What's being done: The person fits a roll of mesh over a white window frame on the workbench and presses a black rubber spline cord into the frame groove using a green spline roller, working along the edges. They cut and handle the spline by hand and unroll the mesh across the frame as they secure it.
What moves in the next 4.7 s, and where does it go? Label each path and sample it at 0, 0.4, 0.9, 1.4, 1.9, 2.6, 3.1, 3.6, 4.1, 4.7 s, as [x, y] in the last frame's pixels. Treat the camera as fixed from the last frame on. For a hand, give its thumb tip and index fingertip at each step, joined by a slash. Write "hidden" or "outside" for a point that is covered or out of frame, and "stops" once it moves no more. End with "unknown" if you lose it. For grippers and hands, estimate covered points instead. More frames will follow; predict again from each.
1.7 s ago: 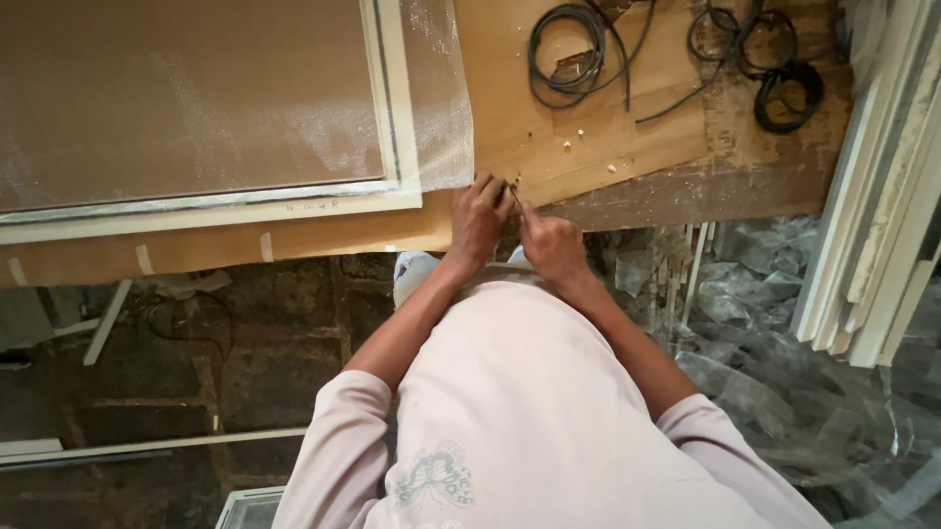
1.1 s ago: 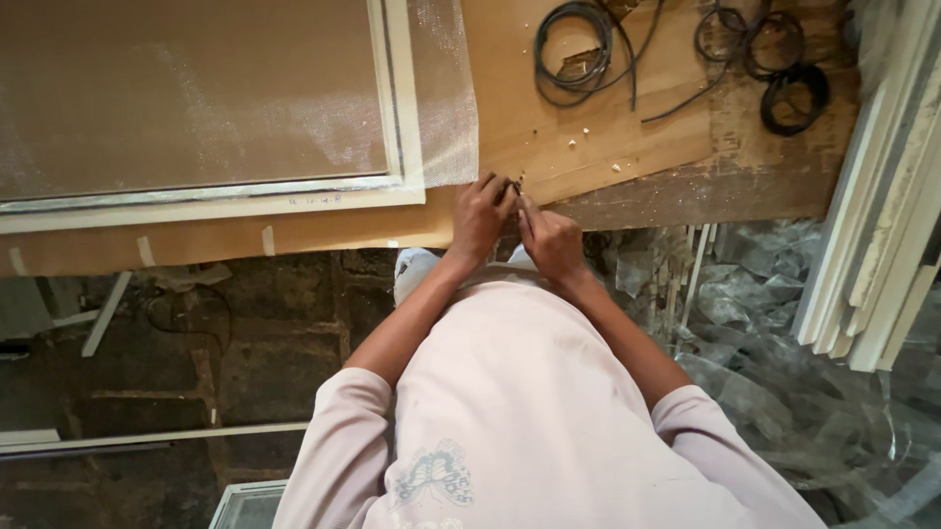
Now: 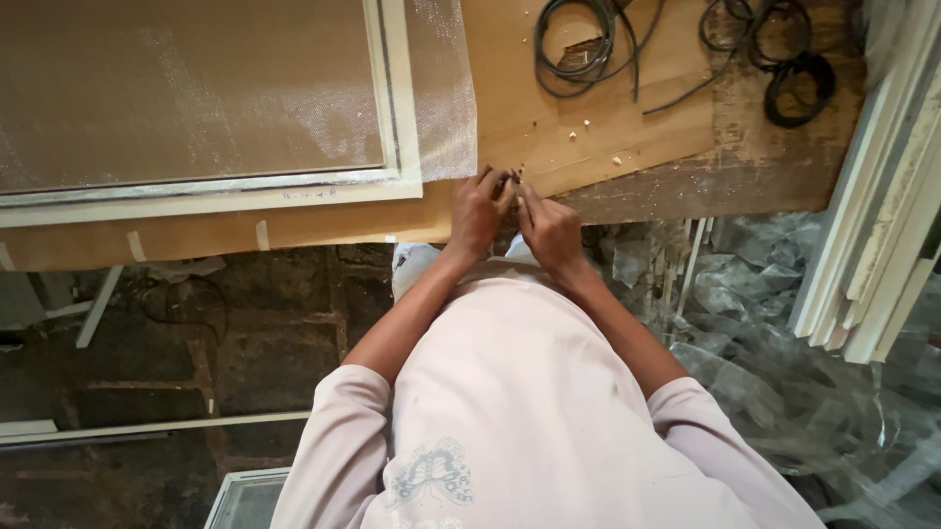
small cutting blade with taped handle: [520, 194] [520, 195] [518, 192] [518, 190] [529, 207] [540, 192] [539, 190] [541, 189] [569, 198] [551, 174]
left hand: [511, 183]/[505, 174] [510, 183]/[505, 174] [510, 184]/[505, 174] [509, 182]/[505, 173] [504, 180]/[504, 172] [511, 182]/[510, 157] [518, 171]/[504, 113] [513, 141]/[523, 83] [518, 142]/[509, 95] [542, 185]/[542, 159]
right hand: [519, 202]/[523, 183] [520, 206]/[522, 186] [519, 208]/[522, 184] [521, 211]/[521, 185] [530, 221]/[534, 201] [539, 202]/[544, 187] [539, 205]/[544, 189] [542, 203]/[548, 185] [566, 210]/[570, 194] [551, 187]/[555, 170]

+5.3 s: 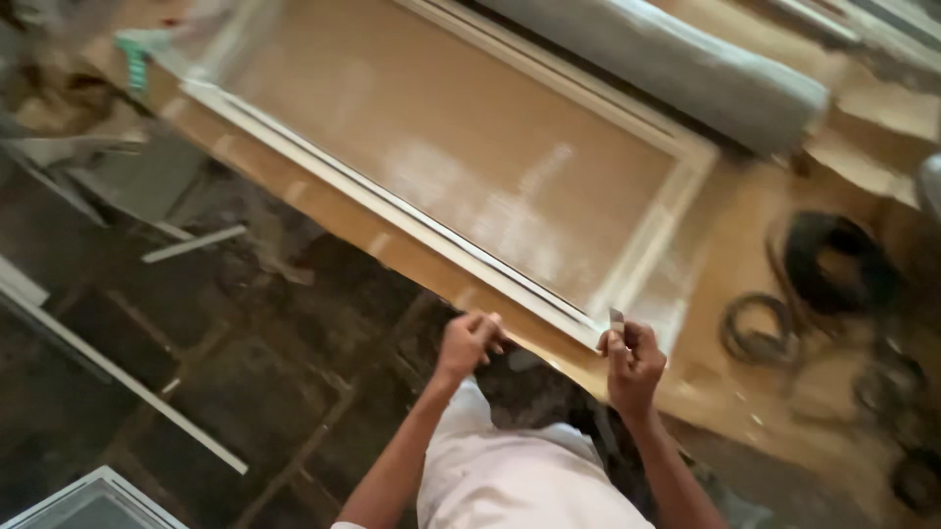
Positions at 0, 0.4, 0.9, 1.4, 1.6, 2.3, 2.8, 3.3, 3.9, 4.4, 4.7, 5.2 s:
small cutting blade with taped handle: [617, 326] [501, 318] [455, 300] [481, 313] [461, 292] [555, 330] [558, 345] [556, 343] [614, 325] [474, 174] [462, 149] [425, 87]
black rubber spline cord: hidden outside outside outside outside outside outside outside outside outside outside [284, 40]
left hand: [493, 320]/[499, 329] [382, 206]/[389, 210] [390, 190]/[383, 204] [401, 205]/[398, 213] [393, 194]/[386, 207] [308, 172]/[308, 181] [311, 171]/[303, 183] [311, 178]/[304, 190] [307, 110]/[296, 127] outside outside outside/[193, 0]
right hand: [613, 335]/[613, 327] [493, 317]/[495, 306] [452, 302]/[454, 293] [477, 308]/[480, 308] [461, 276]/[466, 278] [551, 322]/[543, 335] [550, 332]/[543, 339] [551, 334]/[542, 345] [647, 316]/[662, 324] [471, 171]/[481, 167] [452, 156]/[454, 155] [422, 91]/[430, 89]

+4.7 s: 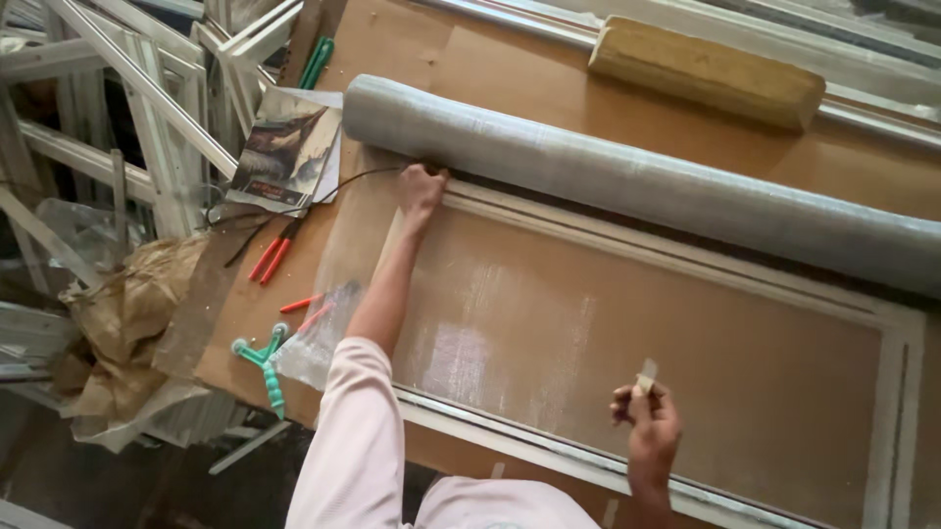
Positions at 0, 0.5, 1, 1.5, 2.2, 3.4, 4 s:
small cutting blade with taped handle: [645, 379] [580, 317] [452, 188] [429, 169] stops
black rubber spline cord: [346, 182] [353, 249] [326, 246] stops
left hand: [446, 165]/[433, 169] [278, 265]/[283, 267] [411, 182]/[410, 173] [419, 176]/[405, 154] [418, 179]/[409, 154] [414, 176]/[405, 159] [420, 174]/[411, 150]
right hand: [640, 391]/[635, 384] [584, 326]/[583, 316] [468, 193]/[465, 183] [439, 177]/[433, 168] [436, 171]/[430, 164] [435, 173]/[435, 176] [429, 181]/[434, 183]

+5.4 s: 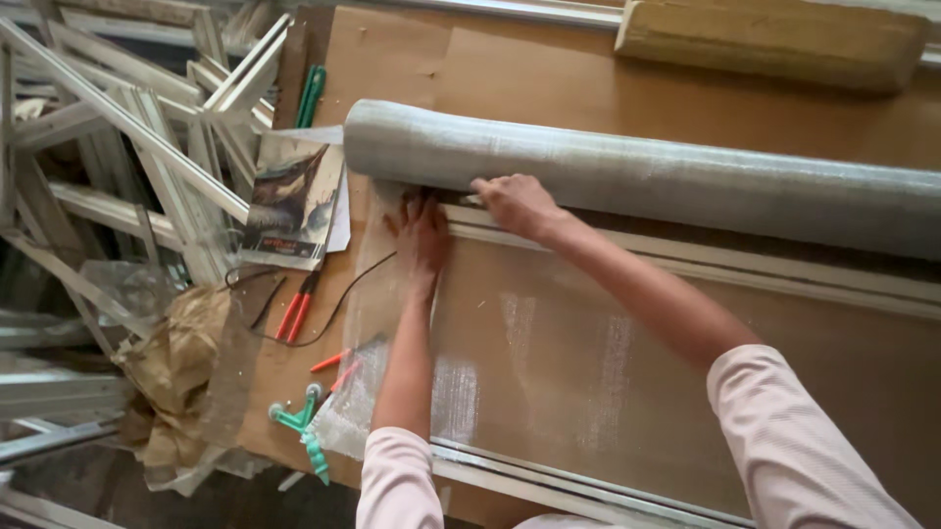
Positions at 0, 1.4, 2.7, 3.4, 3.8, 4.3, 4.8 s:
small cutting blade with taped handle: [470, 198] [475, 204] [464, 206] [476, 202] [495, 199] [490, 205] [485, 203]
left hand: [440, 205]/[435, 185] [456, 211]/[453, 195] [454, 207]/[454, 193] [454, 205]/[452, 188] [456, 205]/[450, 192] stops
right hand: [485, 197]/[486, 197] [488, 209]/[491, 210] [485, 210]/[490, 213] [496, 207]/[495, 210] [517, 203]/[502, 194] [510, 210]/[493, 201] [509, 211]/[490, 198]

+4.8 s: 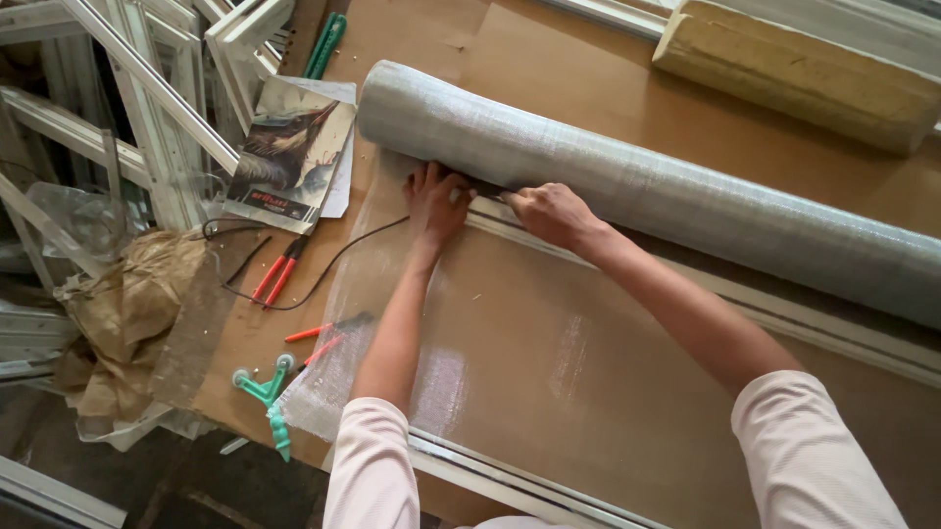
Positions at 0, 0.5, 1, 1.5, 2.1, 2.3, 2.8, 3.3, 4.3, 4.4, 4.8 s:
small cutting blade with taped handle: [501, 197] [498, 197] [498, 198] [568, 221] [661, 256] [741, 280] [757, 285] [793, 298] outside outside outside
left hand: [476, 191]/[466, 184] [476, 192]/[467, 184] [474, 193]/[466, 186] [474, 193]/[466, 186] [478, 188]/[465, 174] [483, 181]/[457, 157] [703, 269]/[639, 243] [735, 258]/[671, 225] [735, 257]/[672, 225] stops
right hand: [524, 210]/[507, 193] [517, 208]/[513, 208] [515, 211]/[518, 213] [586, 234]/[589, 239] [678, 264]/[656, 254] [752, 292]/[729, 280] [765, 299]/[768, 303] [795, 306]/[793, 311] outside outside outside

